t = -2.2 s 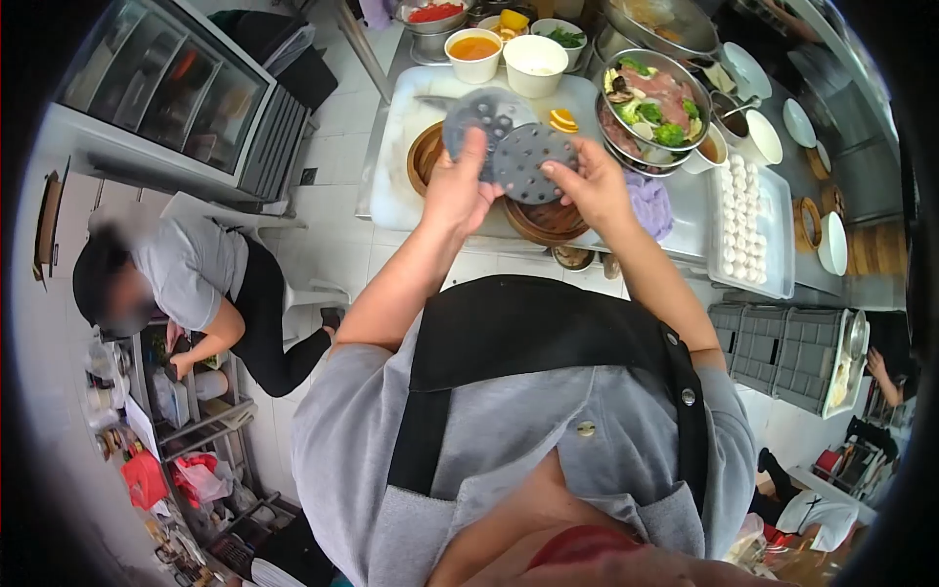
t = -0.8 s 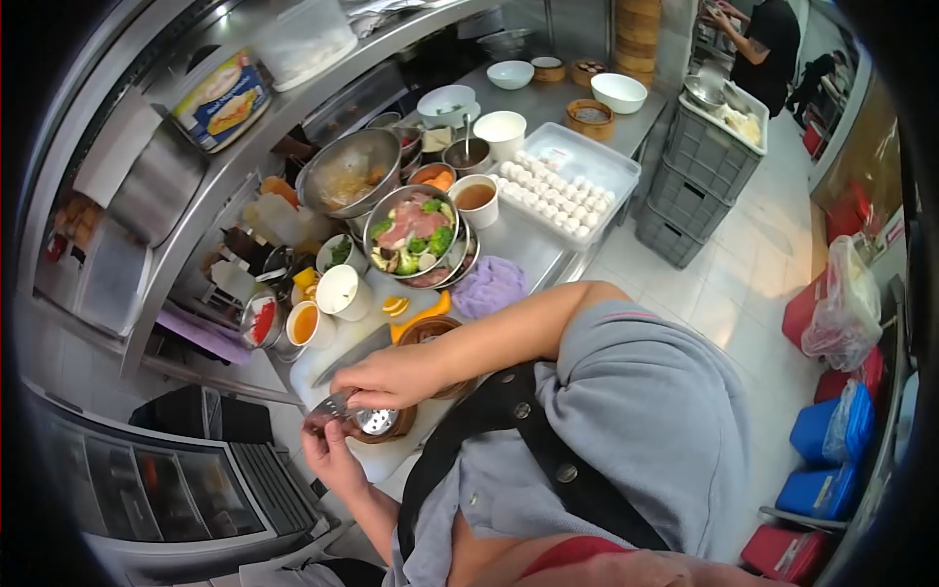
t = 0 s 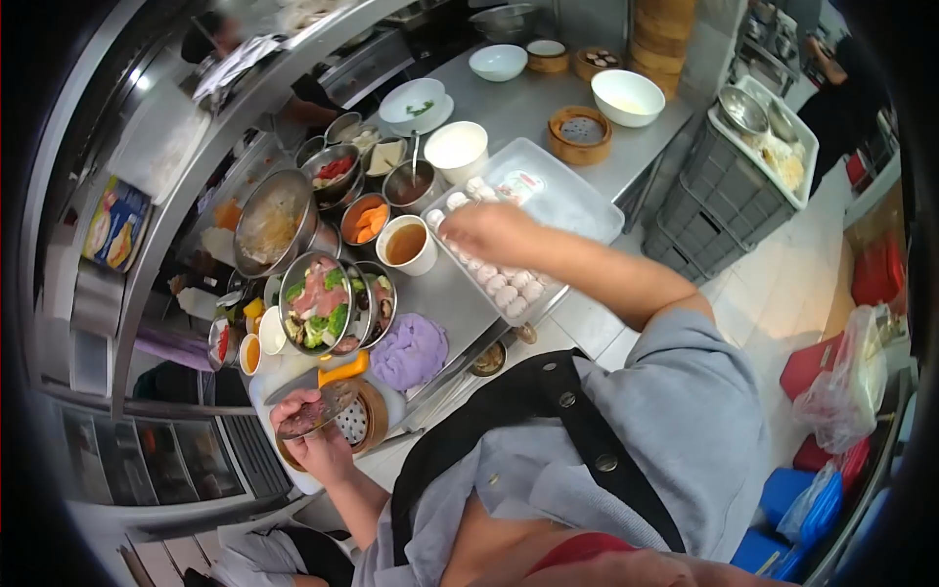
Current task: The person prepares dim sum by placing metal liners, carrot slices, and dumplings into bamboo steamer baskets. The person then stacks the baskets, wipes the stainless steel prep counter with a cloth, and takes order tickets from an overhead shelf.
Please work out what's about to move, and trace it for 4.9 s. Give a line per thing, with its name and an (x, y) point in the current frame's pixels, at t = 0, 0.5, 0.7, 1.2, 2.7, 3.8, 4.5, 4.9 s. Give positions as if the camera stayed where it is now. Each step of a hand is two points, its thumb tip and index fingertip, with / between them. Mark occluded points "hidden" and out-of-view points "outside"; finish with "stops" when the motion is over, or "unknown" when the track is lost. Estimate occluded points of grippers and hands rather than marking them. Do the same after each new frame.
perforated metal steamer liner: (317, 411) (422, 279) (521, 210) (545, 158) (573, 157) (606, 511) (550, 252) (535, 92)
bamboo steamer basket: (546, 57) (546, 57) (546, 57) (545, 85) (539, 92) stops
small white dish: (546, 48) (546, 48) (545, 47) (538, 79) (569, 114) hidden hidden hidden
left hand: (305, 416)/(293, 408) (407, 285)/(401, 276) (486, 193)/(494, 190) (533, 132)/(548, 126) (561, 109)/(562, 108) (584, 520)/(593, 509) (543, 286)/(522, 276) (487, 334)/(475, 328)
right hand: (455, 243)/(445, 235) (562, 74)/(557, 70) (550, 60)/(545, 54) (543, 72)/(538, 76) (551, 97)/(555, 101) (508, 309)/(505, 305) (569, 237)/(543, 231) (529, 104)/(533, 94)

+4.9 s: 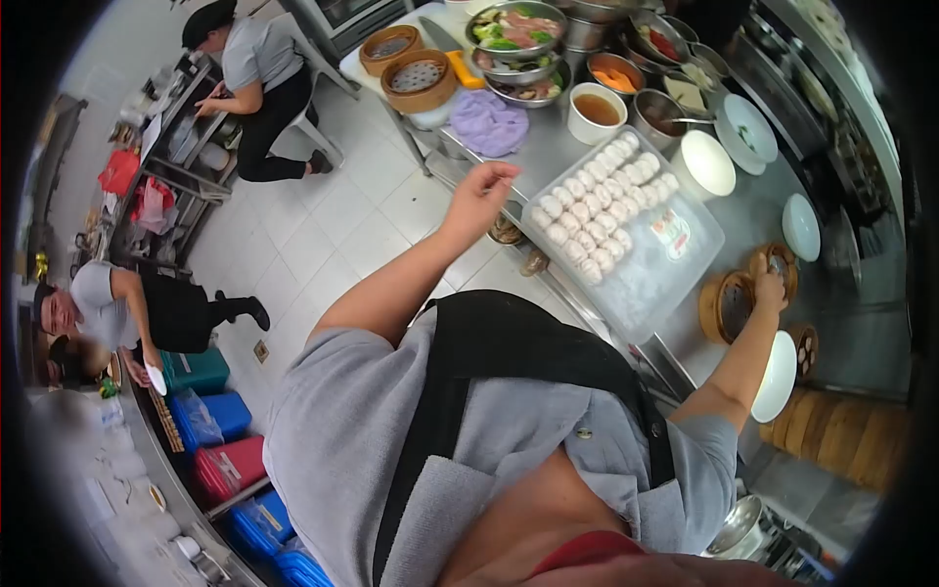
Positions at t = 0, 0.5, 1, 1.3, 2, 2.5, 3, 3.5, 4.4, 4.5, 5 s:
perforated metal steamer liner: (415, 76) (415, 76) (395, 76) (407, 75) (693, 358) (706, 324) stops
perforated metal steamer liner: (389, 47) (389, 47) (377, 38) (403, 0) (739, 308) (748, 282) (744, 269) stops
perforated metal steamer liner: (775, 267) (770, 277) (762, 294) (715, 357) (717, 418) (715, 415) (726, 401) (727, 396) stops
bamboo steamer basket: (392, 51) (389, 47) (374, 42) (399, 7) (738, 304) (746, 277) (742, 269) stops
larger bamboo steamer basket: (418, 82) (418, 83) (398, 81) (413, 82) (691, 362) (705, 329) (710, 321) stops
bamboo steamer basket: (773, 273) (794, 266) (757, 293) (709, 358) (718, 419) (718, 413) (729, 400) (729, 397) (721, 388) stops
left hand: (506, 180)/(511, 169) (401, 67)/(390, 54) (387, 57)/(380, 46) (410, 35)/(401, 14) (720, 343)/(734, 327) (724, 306)/(736, 294) (749, 327)/(773, 318) (755, 365)/(770, 358) (542, 156)/(540, 147) (543, 167)/(539, 159) (554, 193)/(557, 183)
right hand: (762, 257)/(772, 267) (785, 255)/(792, 257) (727, 313)/(743, 313) (684, 375)/(696, 374) (689, 445)/(698, 438) (690, 442)/(700, 436) (703, 430)/(715, 423) (703, 429)/(715, 420) (658, 382)/(654, 378) (663, 342)/(658, 336) (583, 259)/(634, 233)

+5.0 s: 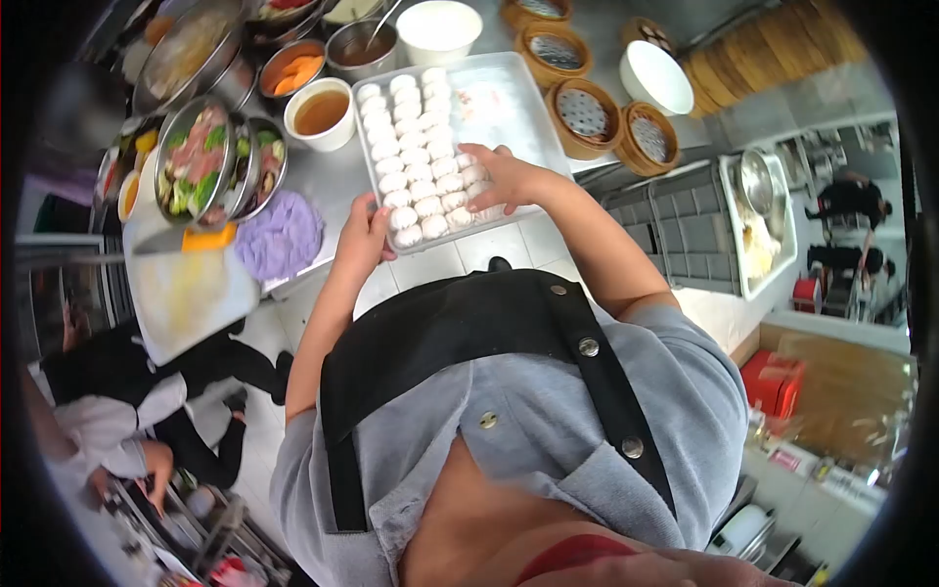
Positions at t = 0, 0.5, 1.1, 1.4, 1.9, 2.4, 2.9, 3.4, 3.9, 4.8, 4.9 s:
bunch of carrot slices: hidden hidden hidden hidden hidden (261, 35) (595, 9) outside outside outside outside
round carrot slice: hidden hidden hidden hidden hidden hidden (475, 51) (543, 5) (531, 8) (549, 40) (550, 47)
left hand: (387, 209)/(375, 197) (347, 200)/(340, 196) (321, 268)/(319, 263) (294, 286)/(294, 288) (282, 244)/(279, 237) (270, 184)/(259, 163) (471, 44)/(463, 35) (541, 3)/(521, 4) (525, 4)/outside (544, 39)/(540, 31) (544, 47)/(544, 39)
right hand: (474, 217)/(467, 145) (488, 187)/(465, 125) (307, 77)/(292, 80) (301, 78)/(298, 76) (305, 84)/(288, 87) (286, 43)/(288, 33) (514, 14)/(496, 2) outside (549, 0)/outside (541, 5)/(528, 2) (543, 4)/(528, 1)

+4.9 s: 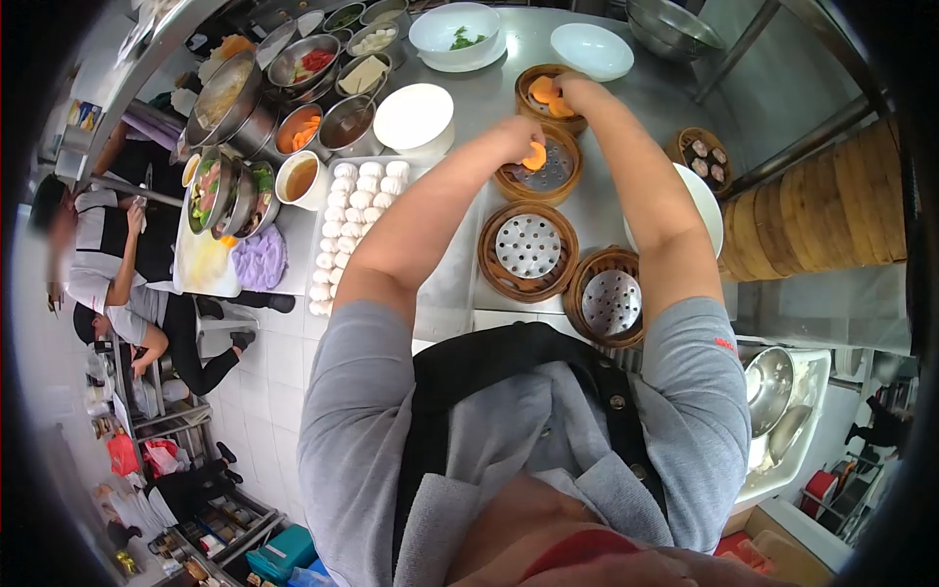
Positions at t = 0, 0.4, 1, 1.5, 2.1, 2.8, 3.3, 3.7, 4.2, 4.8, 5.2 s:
left hand: (532, 153)/(539, 142) (530, 104)/(540, 99) (526, 107)/(539, 101) (528, 100)/(535, 86) (218, 269)/(214, 250) (202, 263)/(197, 257) (196, 265)/(187, 254) (200, 264)/(192, 251) (202, 262)/(193, 250) (210, 259)/(197, 247) (207, 266)/(191, 256)
right hand: (567, 95)/(553, 89) (550, 85)/(548, 75) (568, 69)/(569, 68) (558, 80)/(563, 68) (152, 222)/(152, 217) (72, 250)/(69, 252) unknown

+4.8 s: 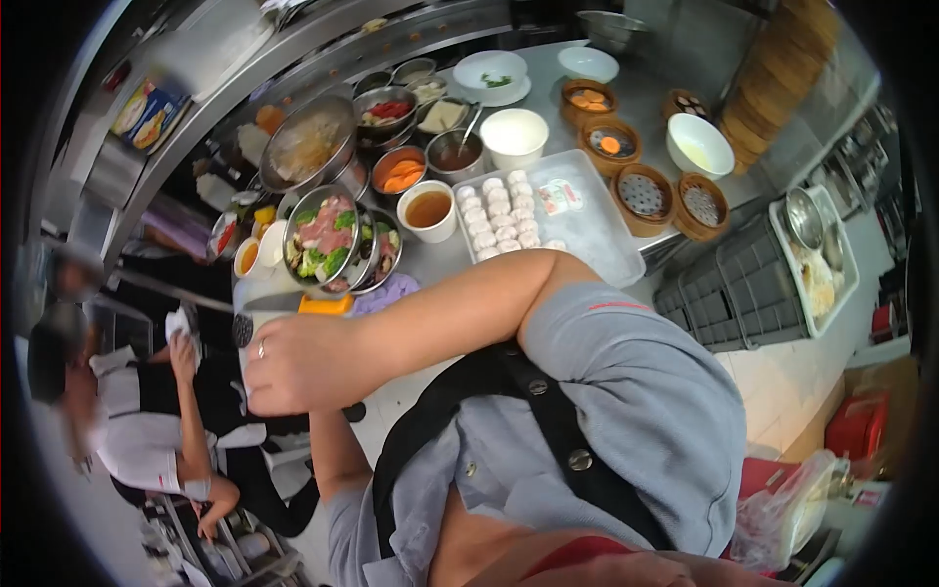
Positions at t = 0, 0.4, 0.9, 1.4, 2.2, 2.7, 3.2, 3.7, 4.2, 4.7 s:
bunch of carrot slices: hidden hidden hidden hidden hidden (396, 140) (559, 180) (601, 147) (616, 149) (612, 138)
round carrot slice: hidden hidden hidden hidden hidden hidden (593, 153) (626, 115) (633, 127) (633, 127)
left hand: (309, 343)/(288, 334) (307, 353)/(283, 346) (312, 349)/(284, 344) (303, 353)/(285, 342) (299, 362)/(291, 345) (293, 356)/(276, 354) (538, 181)/(540, 175) (588, 147)/(573, 144) (603, 147)/(588, 147) (598, 133)/(588, 135)
right hand: (289, 405)/(282, 396) (313, 411)/(298, 410) (322, 454)/(306, 455) (330, 404)/(319, 400) (390, 172)/(397, 163) (399, 139)/(408, 132) (570, 160)/(559, 154) (611, 120)/(602, 117) (611, 138)/(601, 133) (619, 130)/(613, 128)

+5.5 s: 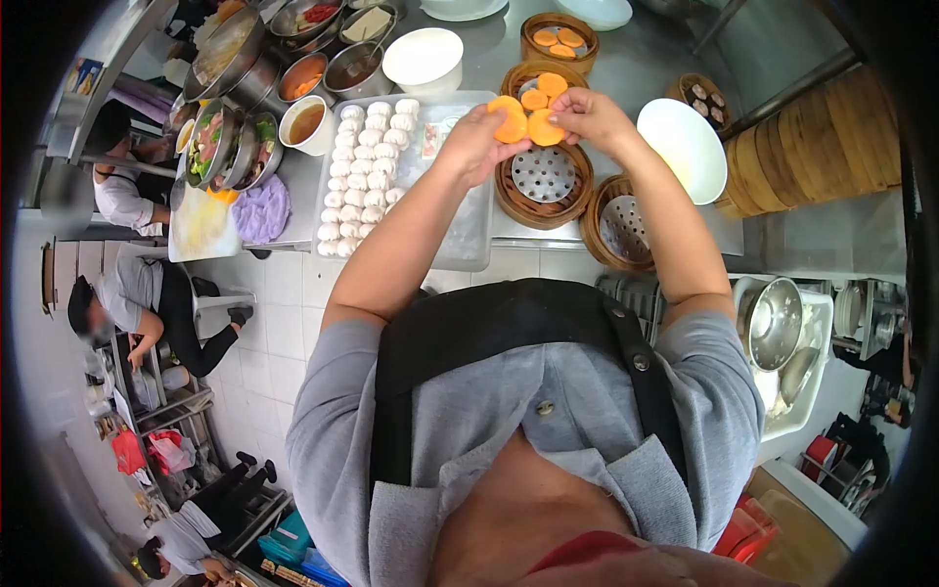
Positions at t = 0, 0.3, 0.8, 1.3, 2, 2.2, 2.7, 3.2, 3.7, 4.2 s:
bunch of carrot slices: (506, 119) (513, 131) (518, 152) (530, 167) stops
round carrot slice: (546, 128) (553, 186) (551, 192) (551, 192) (551, 192) (551, 192) (551, 192) (551, 192) (551, 192) hidden
round carrot slice: hidden (525, 145) (562, 144) (549, 160) hidden hidden hidden hidden (550, 157) (550, 157)
bunch of carrot slices: hidden hidden hidden hidden hidden hidden hidden hidden (246, 140) (450, 160)
left hand: (510, 109)/(514, 110) (523, 136)/(512, 121) (526, 150)/(518, 143) (525, 168)/(530, 154) (274, 191)/(268, 185) (252, 217)/(249, 216) (203, 237)/(201, 234) (203, 235)/(200, 234) (207, 209)/(209, 187) (437, 160)/(450, 152)
right hand: (547, 123)/(548, 120) (554, 176)/(554, 165) (563, 143)/(564, 131) (560, 166)/(562, 152) (336, 127)/(333, 113) (159, 173)/(154, 168) (211, 95)/(220, 85) (315, 71)/(330, 63) (243, 138)/(254, 128) (479, 149)/(477, 148)

